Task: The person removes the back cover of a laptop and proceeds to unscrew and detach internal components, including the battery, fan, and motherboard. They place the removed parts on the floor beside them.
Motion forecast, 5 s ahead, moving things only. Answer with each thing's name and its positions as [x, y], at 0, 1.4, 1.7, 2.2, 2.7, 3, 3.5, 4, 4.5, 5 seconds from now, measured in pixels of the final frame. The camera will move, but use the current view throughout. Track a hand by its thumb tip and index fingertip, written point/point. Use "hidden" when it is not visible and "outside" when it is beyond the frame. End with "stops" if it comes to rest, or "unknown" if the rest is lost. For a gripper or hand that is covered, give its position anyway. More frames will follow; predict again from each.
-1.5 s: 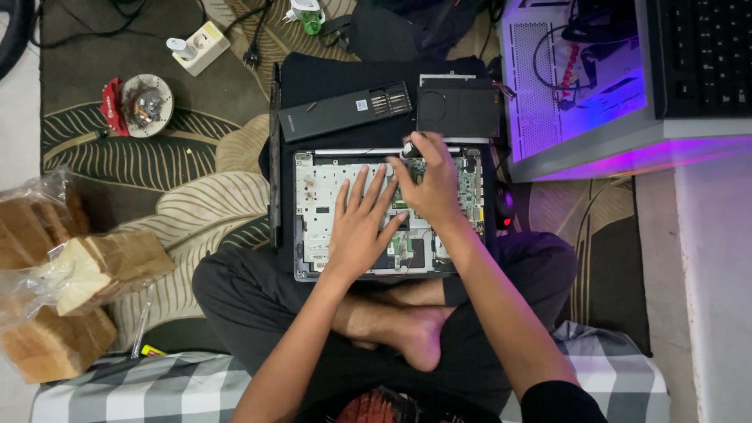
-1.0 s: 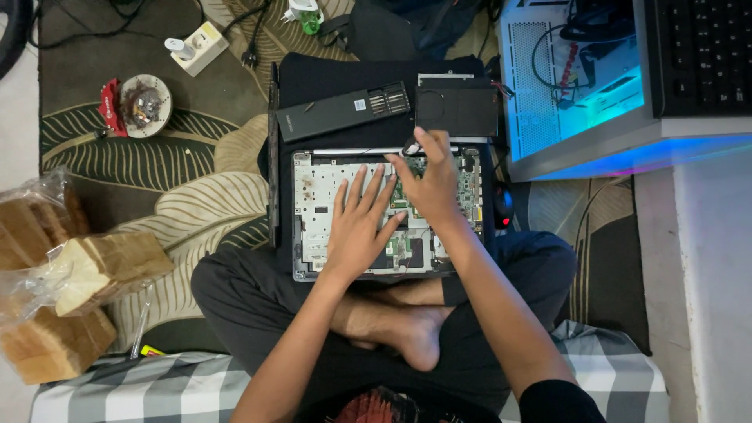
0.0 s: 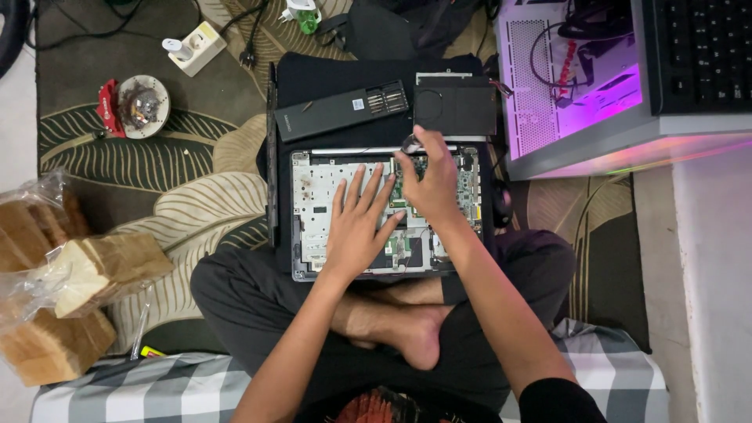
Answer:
black and white screwdriver: [411, 143] [445, 131] [446, 129] [445, 133] [443, 130] [443, 127] [450, 130] [533, 139] [516, 137] [499, 142]
left hand: [405, 212]/[396, 177] [402, 172]/[395, 165] [399, 169]/[395, 171] [340, 113]/[339, 109] [344, 128]/[346, 121] [382, 201]/[390, 188] [413, 219]/[410, 193] [414, 221]/[410, 186] stops
right hand: [398, 152]/[416, 126] [428, 140]/[472, 104] [428, 142]/[471, 105] [424, 144]/[467, 108] [425, 143]/[468, 105] [424, 139]/[465, 103] [431, 137]/[479, 107] [518, 140]/[576, 122] [496, 141]/[543, 117] [485, 149]/[519, 124]

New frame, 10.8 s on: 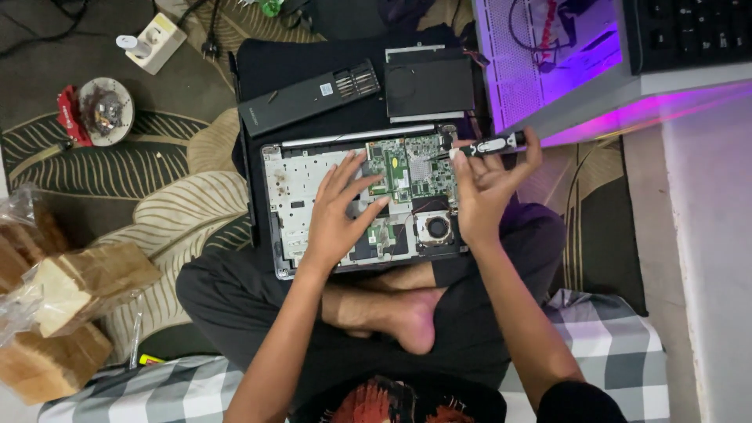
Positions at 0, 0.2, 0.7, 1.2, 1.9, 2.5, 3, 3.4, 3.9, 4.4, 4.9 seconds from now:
black and white screwdriver: [489, 146] [517, 130] [445, 176] [441, 173] [432, 178] [430, 177] [434, 177] [452, 182] [470, 122] [448, 129] [430, 142]
left hand: [389, 199]/[385, 177] [396, 203]/[390, 182] [391, 199]/[387, 190] [383, 196]/[383, 194] [297, 95]/[286, 97] [304, 96]/[286, 93] [374, 162]/[368, 153] [398, 191]/[393, 160] [408, 200]/[410, 170] stops
right hand: [463, 159]/[530, 139] [491, 142]/[556, 126] [427, 189]/[476, 160] [425, 188]/[473, 159] [410, 192]/[451, 160] [408, 192]/[450, 159] [414, 191]/[464, 154] [431, 192]/[493, 168] [450, 131]/[508, 103] [435, 140]/[474, 107] [419, 153]/[436, 128]

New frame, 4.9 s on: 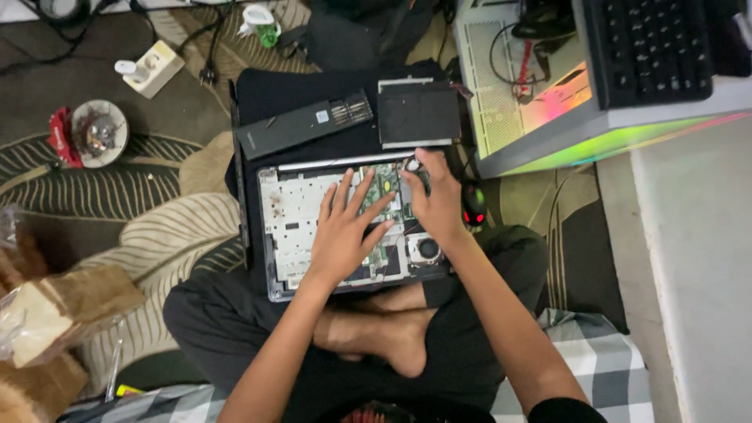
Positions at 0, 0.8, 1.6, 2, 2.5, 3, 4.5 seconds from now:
right hand: [402, 176]/[418, 152] [400, 171]/[417, 143] [402, 170]/[425, 143] [397, 172]/[431, 137] [391, 168]/[415, 139] [390, 167]/[408, 136] [405, 167]/[425, 136]

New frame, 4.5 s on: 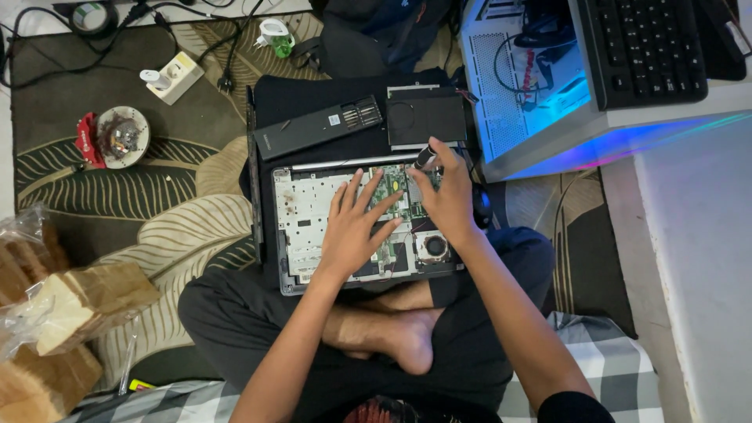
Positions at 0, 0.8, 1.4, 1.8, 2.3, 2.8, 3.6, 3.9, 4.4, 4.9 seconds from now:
black and white screwdriver: [423, 157] [421, 174] [454, 218] [446, 228] [445, 231] [487, 212] [462, 196] stops
left hand: [403, 218]/[403, 194] [388, 208]/[388, 200] [385, 205]/[388, 201] [330, 135]/[326, 134] [319, 128]/[319, 118] [413, 207]/[415, 185] [434, 217]/[433, 188] stops
right hand: [415, 170]/[435, 139] [403, 192]/[444, 150] [432, 232]/[481, 200] [426, 242]/[472, 209] [426, 242]/[461, 215] [461, 215]/[522, 201] [449, 204]/[486, 183] [449, 209]/[476, 189] [434, 208]/[472, 187] [444, 207]/[480, 189]

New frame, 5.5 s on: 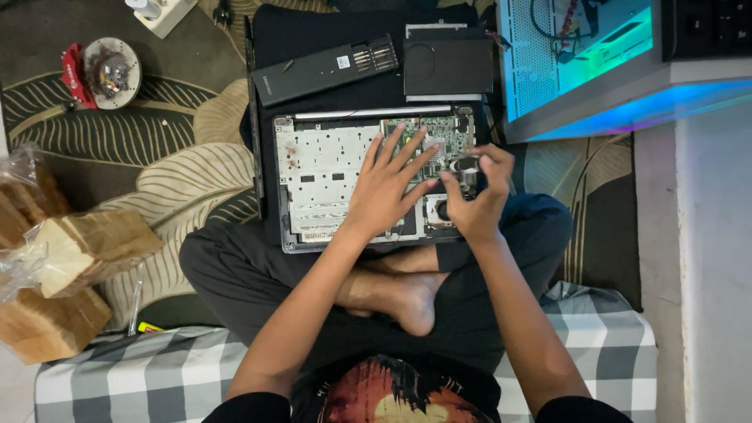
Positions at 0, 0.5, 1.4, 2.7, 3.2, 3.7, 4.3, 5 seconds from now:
black and white screwdriver: [466, 166] [473, 160] [475, 174] [467, 182] [469, 184] [475, 190] [481, 175] [476, 166]
small gray metal heatsink plate: [435, 146] [435, 146] [435, 146] [435, 146] [435, 146] [434, 149] [324, 172] [343, 180]
right hand: [443, 170]/[485, 151] [450, 165]/[497, 150] [463, 186]/[509, 179] [444, 190]/[488, 175] [446, 191]/[492, 177] [454, 195]/[507, 185] [470, 184]/[531, 172] [473, 181]/[500, 155]

